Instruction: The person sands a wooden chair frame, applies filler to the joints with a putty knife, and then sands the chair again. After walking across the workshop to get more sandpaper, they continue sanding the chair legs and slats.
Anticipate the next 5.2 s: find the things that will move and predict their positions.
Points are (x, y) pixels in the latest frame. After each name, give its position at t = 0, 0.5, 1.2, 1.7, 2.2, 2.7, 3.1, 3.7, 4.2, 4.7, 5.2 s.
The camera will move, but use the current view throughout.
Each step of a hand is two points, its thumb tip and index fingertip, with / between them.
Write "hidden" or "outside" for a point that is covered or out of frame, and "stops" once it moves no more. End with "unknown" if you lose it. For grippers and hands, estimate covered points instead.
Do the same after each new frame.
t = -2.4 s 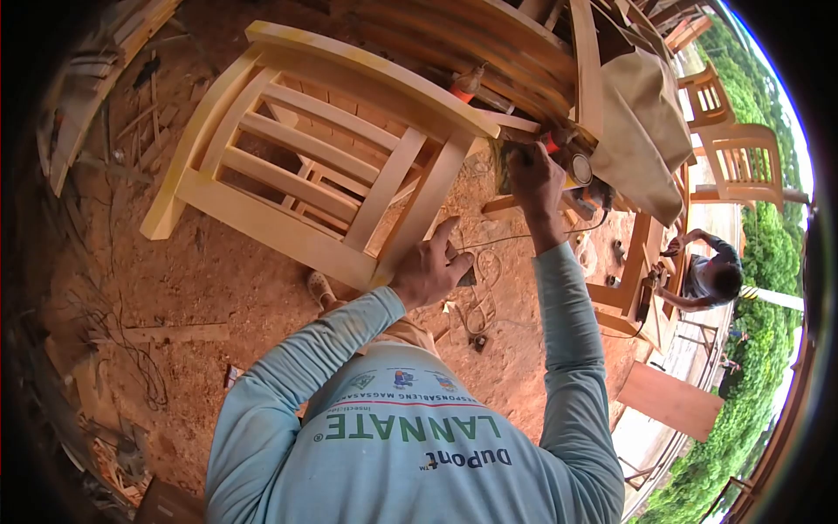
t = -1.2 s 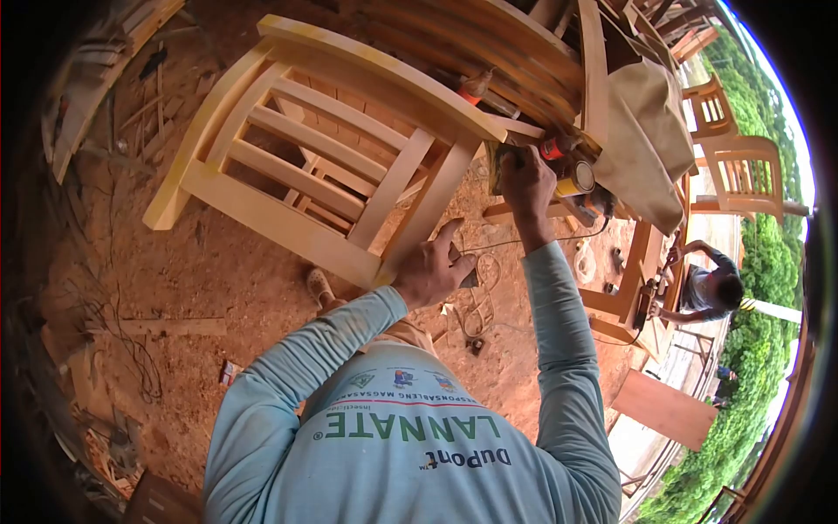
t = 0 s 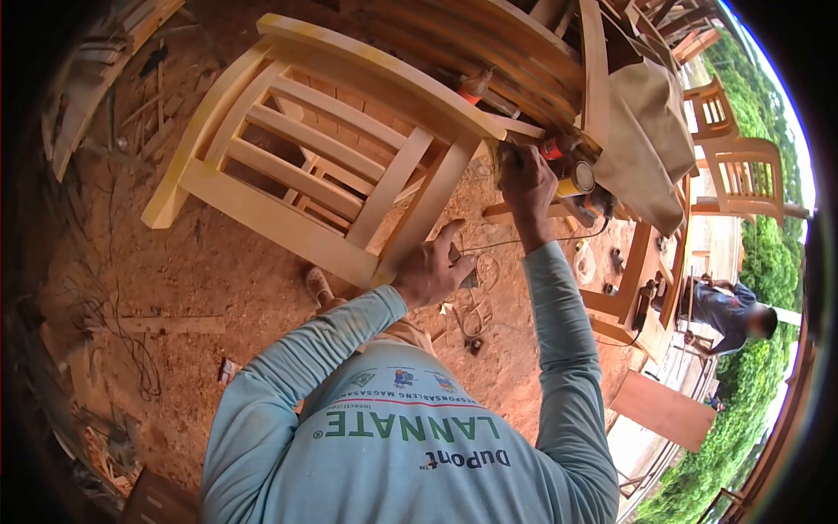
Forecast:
wide dark putty scraper with yellow filler on its edge: (501, 162) (502, 176) (498, 167) (509, 203) (435, 199) (419, 274) (418, 272) (427, 276) (424, 283) (447, 239) (247, 157)
narrow gray metal scraper: (467, 279) (468, 277) (468, 278) (431, 293) (300, 304) (225, 325) (232, 324) (245, 324) (237, 326) (239, 324) (195, 329)
left hand: (472, 260)/(459, 222) (469, 261)/(458, 224) (471, 261)/(457, 223) (436, 276)/(435, 248) (290, 282)/(293, 261) (221, 309)/(222, 304) (229, 312)/(227, 306) (244, 313)/(242, 307) (235, 315)/(233, 312) (237, 314)/(234, 310) (190, 320)/(190, 319)
right hand: (511, 151)/(518, 151) (514, 159)/(520, 161) (512, 150)/(520, 153) (519, 195)/(521, 193) (455, 211)/(461, 208) (436, 252)/(430, 248) (431, 249)/(431, 252) (440, 294)/(439, 281) (414, 312)/(405, 285) (436, 267)/(423, 246) (265, 184)/(233, 167)

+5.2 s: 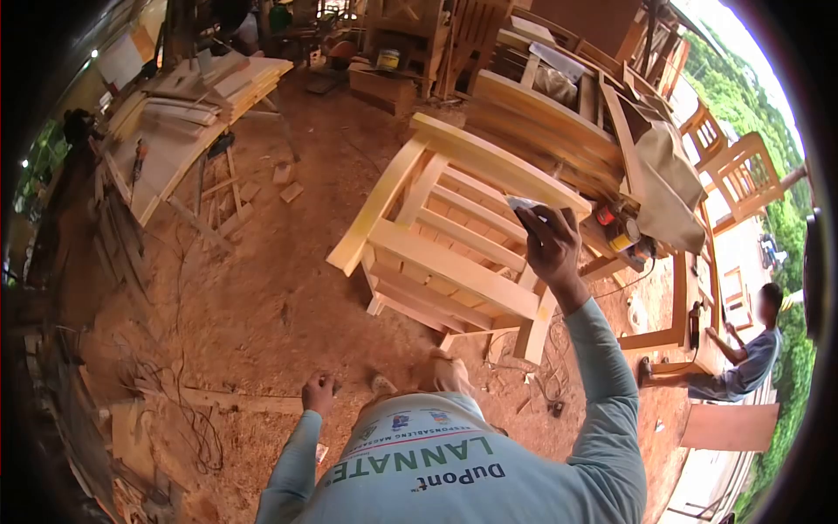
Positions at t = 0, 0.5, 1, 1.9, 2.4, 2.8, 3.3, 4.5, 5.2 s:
wide dark putty scraper with yellow filler on its edge: (525, 206) (454, 147) (397, 101) (353, 113) (411, 136) (421, 128) (425, 130) (419, 125) (425, 138)
narrow gray metal scraper: (335, 386) (281, 348) (268, 219) (319, 121) (349, 135) (339, 126) (338, 121) (346, 125) (348, 116)
left hand: (332, 376)/(328, 377) (274, 335)/(274, 339) (269, 195)/(281, 205) (332, 107)/(334, 119) (367, 128)/(369, 139) (350, 122)/(350, 125) (348, 117)/(346, 119) (356, 122)/(354, 125) (358, 115)/(357, 116)
right hand: (529, 224)/(523, 209) (465, 156)/(449, 140) (403, 121)/(397, 102) (333, 132)/(352, 121) (402, 135)/(406, 136) (411, 127)/(405, 126) (418, 129)/(407, 126) (408, 120)/(397, 121) (410, 132)/(398, 133)

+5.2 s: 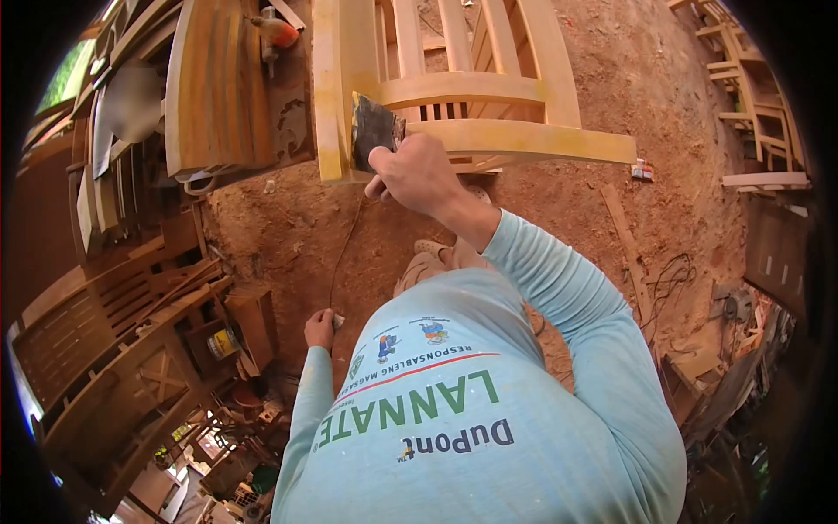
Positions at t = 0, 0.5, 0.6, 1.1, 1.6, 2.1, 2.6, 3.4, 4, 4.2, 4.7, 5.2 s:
wide dark putty scraper with yellow filler on its edge: (375, 130) (362, 132) (360, 135) (352, 149) (379, 148) (364, 139) (353, 163) (164, 102) (139, 133) hidden hidden hidden
narrow gray metal scraper: (338, 321) (345, 320) (346, 318) (345, 313) (344, 313) (347, 325) (347, 318) (371, 342) (352, 338) (311, 305) (547, 73) (532, 53)
left hand: (329, 310)/(329, 311) (338, 308)/(337, 311) (337, 307)/(337, 310) (337, 303)/(337, 304) (335, 303)/(334, 305) (338, 316)/(337, 317) (339, 309)/(340, 310) (361, 343)/(373, 343) (333, 331)/(338, 328) (291, 305)/(293, 299) (385, 260)/(388, 245) (521, 337)/(525, 339)
right hand: (377, 164)/(389, 184) (360, 166)/(369, 180) (359, 174)/(374, 186) (342, 188)/(350, 209) (390, 176)/(396, 203) (370, 166)/(377, 180) (372, 193)/(379, 213) (172, 102)/(178, 97) (157, 117)/(175, 124) (245, 274)/(248, 244) (553, 90)/(556, 72) (558, 56)/(542, 43)

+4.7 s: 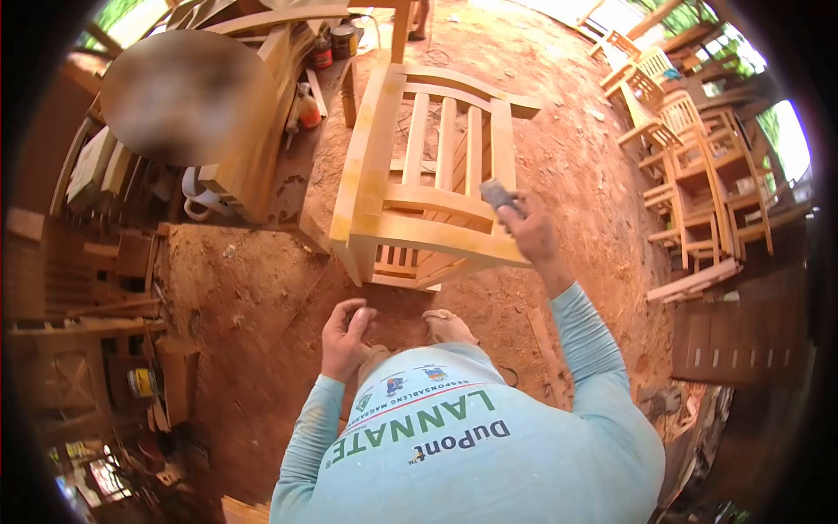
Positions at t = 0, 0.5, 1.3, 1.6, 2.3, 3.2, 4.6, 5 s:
wide dark putty scraper with yellow filler on its edge: hidden hidden hidden hidden hidden (208, 104) (368, 122) (253, 223)
narrow gray metal scraper: (500, 198) (491, 185) (489, 118) stops
left hand: (362, 311)/(364, 303) (448, 429)/(452, 432) (465, 423)/(465, 425) (449, 420)/(451, 423) (261, 300)/(262, 299) (201, 113)/(197, 122) (350, 140)/(343, 126) (234, 240)/(224, 235)
right hand: (502, 209)/(506, 198) (509, 188)/(501, 178) (500, 120)/(499, 108) (502, 153)/(488, 140) (496, 143)/(487, 139) (508, 166)/(499, 159) (447, 136)/(422, 109) (492, 146)/(471, 133)

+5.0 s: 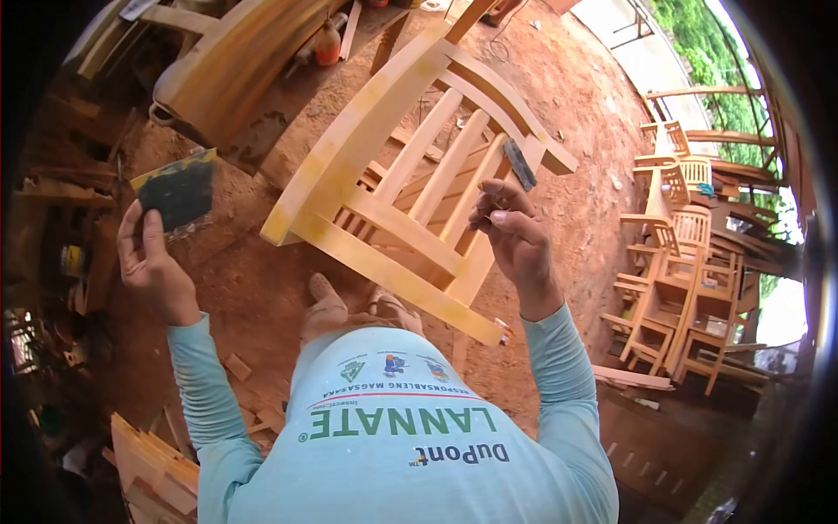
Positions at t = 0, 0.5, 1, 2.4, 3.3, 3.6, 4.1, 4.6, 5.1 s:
wide dark putty scraper with yellow filler on its edge: (177, 193) (197, 238) (215, 241) (221, 244) stops
left hand: (148, 213)/(142, 199) (171, 249)/(168, 239) (187, 247)/(185, 238) (192, 250)/(189, 241) (195, 247)/(192, 238) stops
right hand: (500, 215)/(485, 185) (490, 204)/(471, 193) (481, 211)/(465, 200) (473, 234)/(451, 220) (465, 250)/(441, 231) (485, 223)/(463, 209) (484, 216)/(469, 203) (473, 231)/(450, 212) (477, 243)/(450, 226)

